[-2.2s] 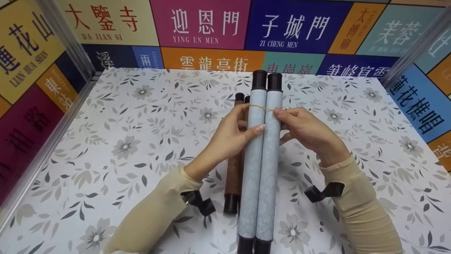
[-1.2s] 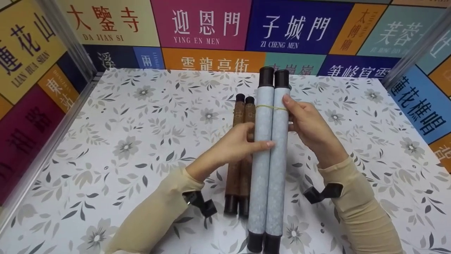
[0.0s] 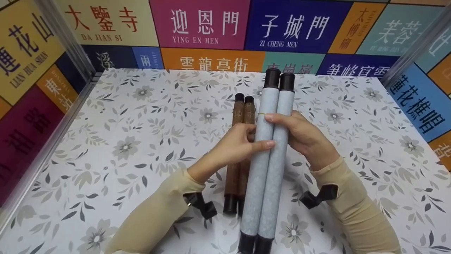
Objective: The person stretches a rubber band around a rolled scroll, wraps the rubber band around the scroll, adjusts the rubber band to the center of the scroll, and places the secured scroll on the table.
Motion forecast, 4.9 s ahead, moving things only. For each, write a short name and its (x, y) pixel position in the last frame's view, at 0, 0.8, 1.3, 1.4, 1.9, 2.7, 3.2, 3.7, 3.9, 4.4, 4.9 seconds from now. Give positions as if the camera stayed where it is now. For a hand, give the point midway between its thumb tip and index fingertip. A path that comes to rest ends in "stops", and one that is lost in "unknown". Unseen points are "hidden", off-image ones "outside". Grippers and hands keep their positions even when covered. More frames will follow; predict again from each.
light blue rolled scroll: (268, 155) (268, 151) (271, 148) (273, 150) (271, 142) (272, 141) stops
yellow rubber band: (264, 115) (268, 115) (269, 112) (271, 113) (271, 112) (274, 110) (269, 109) (272, 107) (273, 109) (272, 110) (264, 116)
left hand: (275, 139) (273, 133) (275, 139) (275, 140) (274, 135) (273, 148) (275, 148) (274, 141) stops
right hand: (269, 113) (278, 122) (277, 111) (275, 109) (270, 113) (275, 120) (274, 108) (277, 106) (282, 104) (275, 115) (267, 113)

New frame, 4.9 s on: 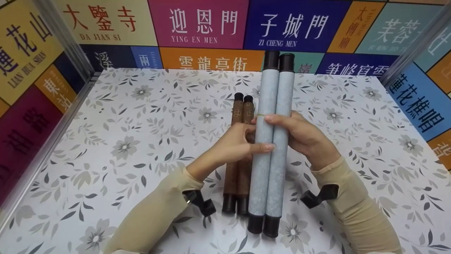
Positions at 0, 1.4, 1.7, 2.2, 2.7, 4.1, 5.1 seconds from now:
light blue rolled scroll: (272, 138) (277, 133) (276, 127) (277, 129) (269, 122) (283, 137) (278, 126)
yellow rubber band: (263, 116) (275, 113) (266, 113) (276, 112) (268, 105) (283, 130) (275, 114)
left hand: (275, 142) (278, 144) (277, 153) (277, 150) (274, 140) (281, 158) (277, 139)
right hand: (266, 112) (277, 101) (273, 110) (280, 100) (275, 109) (279, 113) (285, 111)

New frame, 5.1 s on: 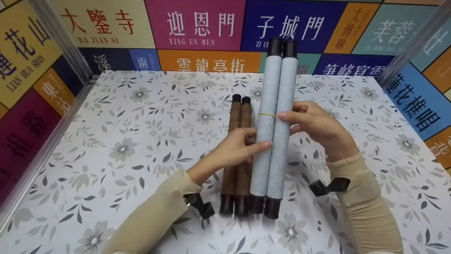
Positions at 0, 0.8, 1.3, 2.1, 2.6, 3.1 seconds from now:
light blue rolled scroll: (274, 127) (272, 133) (269, 140) (266, 146) (264, 148) (264, 150)
yellow rubber band: (271, 116) (269, 123) (267, 128) (263, 134) (261, 136) (261, 137)
left hand: (274, 140) (271, 146) (268, 150) (264, 151) (263, 152) (250, 134)
right hand: (281, 112) (279, 117) (276, 123) (272, 129) (270, 132) (275, 125)

